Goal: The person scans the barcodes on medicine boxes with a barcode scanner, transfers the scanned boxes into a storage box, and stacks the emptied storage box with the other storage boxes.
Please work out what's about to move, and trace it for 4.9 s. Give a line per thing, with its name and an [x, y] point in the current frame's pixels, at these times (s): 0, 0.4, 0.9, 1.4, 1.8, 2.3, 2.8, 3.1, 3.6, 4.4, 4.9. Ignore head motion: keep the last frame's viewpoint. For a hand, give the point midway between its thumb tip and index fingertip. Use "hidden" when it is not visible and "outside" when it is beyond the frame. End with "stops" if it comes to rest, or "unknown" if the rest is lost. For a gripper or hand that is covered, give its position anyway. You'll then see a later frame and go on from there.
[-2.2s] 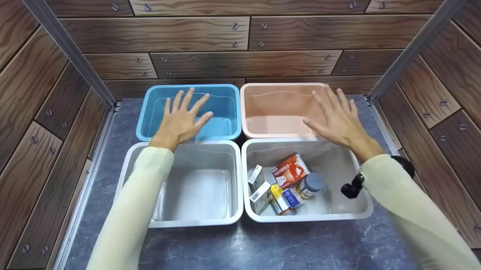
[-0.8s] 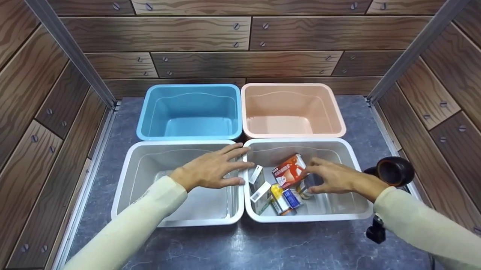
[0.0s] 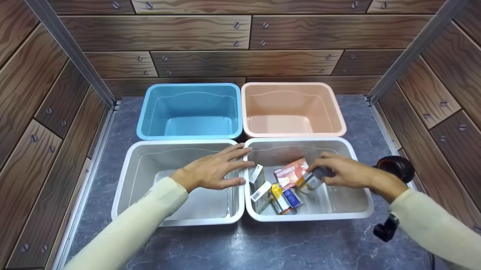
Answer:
white and yellow pill bottle with gray cap: [313, 180] [319, 159] [330, 158] [347, 156] [379, 149] [390, 174] [387, 186] [388, 178] [373, 136] [281, 93] [235, 88]
right hand: [319, 179] [329, 162] [341, 161] [358, 161] [393, 152] [405, 174] [402, 187] [403, 180] [385, 137] [292, 94] [246, 88]

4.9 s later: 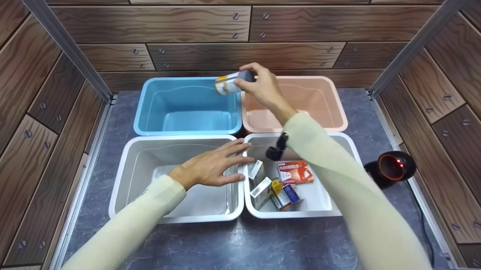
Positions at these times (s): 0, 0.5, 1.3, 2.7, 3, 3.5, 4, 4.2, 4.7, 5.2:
white and yellow pill bottle with gray cap: [234, 83] [209, 102] [208, 118] [203, 125] stops
small white and blue medicine box: [292, 195] [292, 195] [292, 195] [292, 195] [292, 194] [300, 189] [304, 166] [311, 160] [328, 156] [372, 142]
right hand: [246, 82] [222, 99] [221, 108] [290, 190] [295, 198] [303, 190] [308, 163] [312, 160] [332, 152] [380, 138]

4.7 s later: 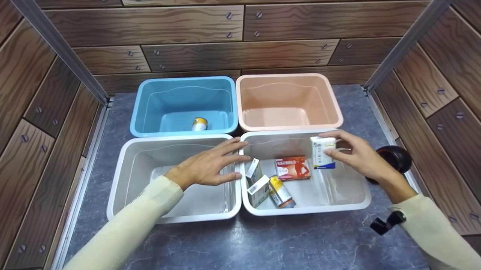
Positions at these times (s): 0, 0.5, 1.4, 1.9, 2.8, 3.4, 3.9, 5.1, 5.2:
small white and blue medicine box: [323, 152] [366, 137] [370, 164] [371, 161] [350, 103] [303, 94] [286, 103] [269, 116] [269, 116]
right hand: [328, 148] [375, 133] [375, 167] [378, 162] [361, 103] [315, 93] [296, 102] [274, 134] [270, 147]

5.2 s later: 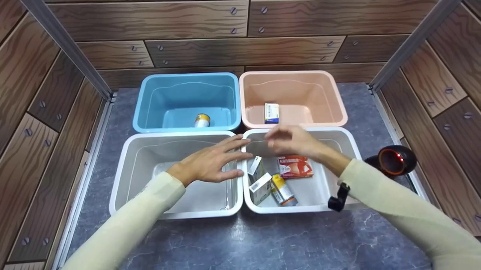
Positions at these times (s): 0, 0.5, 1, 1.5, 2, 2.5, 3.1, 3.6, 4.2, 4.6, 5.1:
white and green medicine box: [261, 188] [261, 189] [281, 166] [353, 134] [389, 146] [386, 166] [377, 167] [388, 144] [356, 99] [316, 93] [289, 102]
right hand: [273, 145] [269, 187] [293, 162] [372, 127] [411, 142] [401, 162] [388, 169] [407, 140] [378, 97] [337, 90] [306, 100]

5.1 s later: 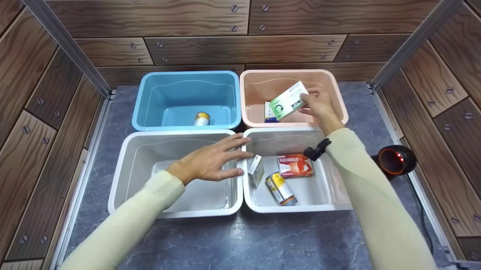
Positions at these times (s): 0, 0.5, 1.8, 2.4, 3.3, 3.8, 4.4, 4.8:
white and green medicine box: [289, 101] [286, 117] stops
white and yellow pill bottle with gray cap: [280, 189] [280, 189] [279, 189] [278, 185] [284, 176] [294, 155] [342, 139] [377, 141]
right hand: [307, 99] [299, 97] [288, 197] [288, 202] [291, 173] [305, 160] [350, 143] [387, 144]

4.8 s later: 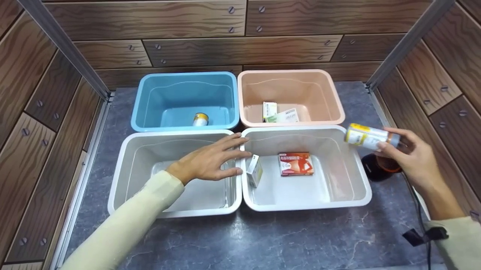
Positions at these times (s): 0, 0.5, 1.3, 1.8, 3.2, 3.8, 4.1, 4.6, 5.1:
white and yellow pill bottle with gray cap: [373, 139] [384, 163] [379, 174] [379, 176] [381, 173] [383, 171] stops
right hand: [383, 142] [395, 164] [392, 179] [393, 180] [388, 177] [389, 178] [388, 176] [399, 175] [398, 171]

